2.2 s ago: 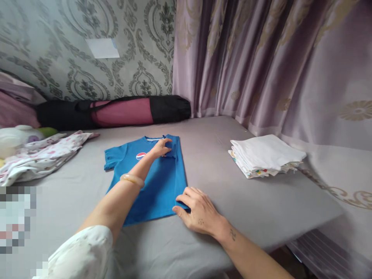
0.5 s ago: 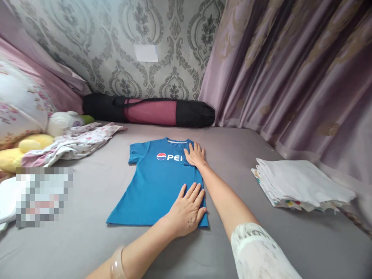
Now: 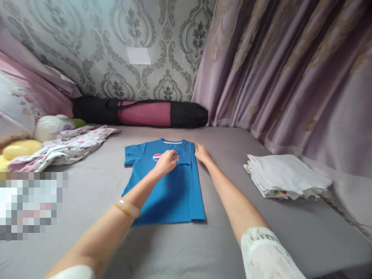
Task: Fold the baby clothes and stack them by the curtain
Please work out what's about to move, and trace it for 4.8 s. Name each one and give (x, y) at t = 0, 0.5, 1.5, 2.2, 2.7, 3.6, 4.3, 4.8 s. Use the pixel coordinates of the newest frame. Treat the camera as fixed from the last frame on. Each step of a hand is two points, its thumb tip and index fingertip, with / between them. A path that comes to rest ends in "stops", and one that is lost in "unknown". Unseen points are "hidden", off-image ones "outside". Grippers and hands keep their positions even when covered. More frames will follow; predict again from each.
left hand: (178, 156)/(179, 155) (179, 145)/(176, 145) (178, 146)/(177, 146) (187, 152)/(190, 151) (191, 153)/(192, 152) (179, 188)/(175, 174) (170, 187)/(162, 174) (165, 186)/(160, 175)
right hand: (197, 147)/(195, 143) (193, 148)/(193, 144) (191, 150)/(190, 145) (192, 151)/(191, 145) (195, 150)/(192, 143) (182, 149)/(190, 144) unknown

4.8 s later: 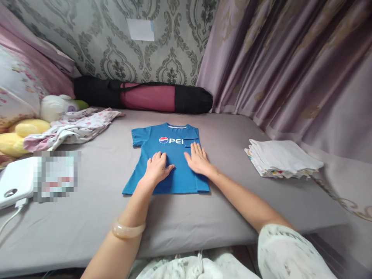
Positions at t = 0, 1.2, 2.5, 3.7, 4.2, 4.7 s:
blue Pepsi baby T-shirt: (171, 158) (171, 158) (170, 157) (178, 159) (179, 160) (176, 158)
left hand: (172, 166)/(167, 157) (151, 160)/(144, 154) (145, 161)/(143, 167) (163, 167)/(163, 166) (154, 165)/(159, 164) (156, 175)/(166, 168)
right hand: (186, 152)/(192, 144) (185, 132)/(192, 129) (135, 138)/(134, 136) (172, 137)/(172, 130) (175, 134)/(174, 129) (165, 126)/(163, 125)

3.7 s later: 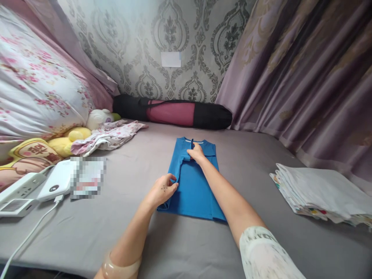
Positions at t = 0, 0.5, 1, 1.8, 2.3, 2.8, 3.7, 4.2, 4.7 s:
left hand: (177, 183)/(178, 182) (169, 180)/(174, 179) (170, 191)/(181, 184) (177, 196)/(179, 177) (177, 193)/(180, 179) (177, 196)/(180, 180) (153, 167)/(158, 164) (152, 166)/(157, 163) (157, 166)/(160, 163)
right hand: (188, 151)/(189, 144) (191, 149)/(191, 143) (183, 140)/(181, 139) (179, 139)/(178, 139) (175, 143)/(175, 139) (172, 144)/(175, 139) (164, 166)/(169, 155) (159, 182)/(164, 168) (171, 171)/(168, 166)

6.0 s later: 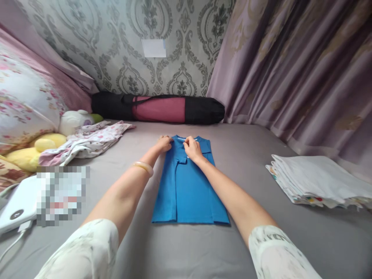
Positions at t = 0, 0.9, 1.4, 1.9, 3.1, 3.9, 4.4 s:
left hand: (170, 145)/(174, 142) (170, 140)/(168, 137) (178, 177)/(175, 171) (180, 183)/(176, 171) (185, 190)/(178, 170) stops
right hand: (185, 143)/(184, 141) (178, 150)/(171, 150) (165, 147)/(171, 140) (166, 146)/(171, 139) (188, 158)/(192, 150) (185, 161)/(184, 164) (170, 157)/(173, 148)

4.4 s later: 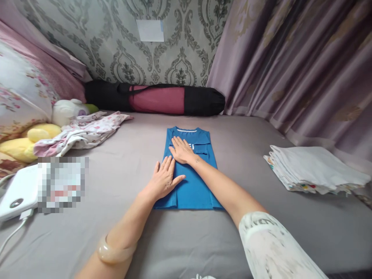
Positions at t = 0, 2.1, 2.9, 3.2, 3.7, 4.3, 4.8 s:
blue Pepsi baby T-shirt: (189, 167) (190, 168) (190, 160) stops
left hand: (185, 177)/(176, 159) (167, 200)/(178, 196) (172, 174)/(168, 169) (169, 172)/(168, 167) (164, 171)/(164, 165) (179, 175)/(185, 170) (183, 180)/(187, 167)
right hand: (169, 148)/(172, 140) (210, 212)/(206, 194) (215, 176)/(213, 173) (217, 174)/(213, 170) (217, 174)/(214, 167) (200, 182)/(192, 173) (196, 188)/(184, 176)

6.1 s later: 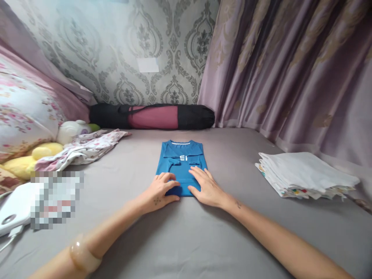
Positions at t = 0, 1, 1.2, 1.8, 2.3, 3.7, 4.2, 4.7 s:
blue Pepsi baby T-shirt: (182, 168) (182, 166) (182, 167) (184, 187) (182, 173) (184, 168) stops
left hand: (178, 196)/(180, 184) (162, 190)/(171, 186) (150, 191)/(167, 181) (146, 211)/(158, 209) (160, 163)/(160, 168) (163, 156)/(162, 158) stops
right hand: (189, 187)/(187, 172) (207, 186)/(193, 179) (213, 187)/(194, 179) (224, 214)/(202, 207) (203, 162)/(204, 166) (202, 156)/(204, 158) stops

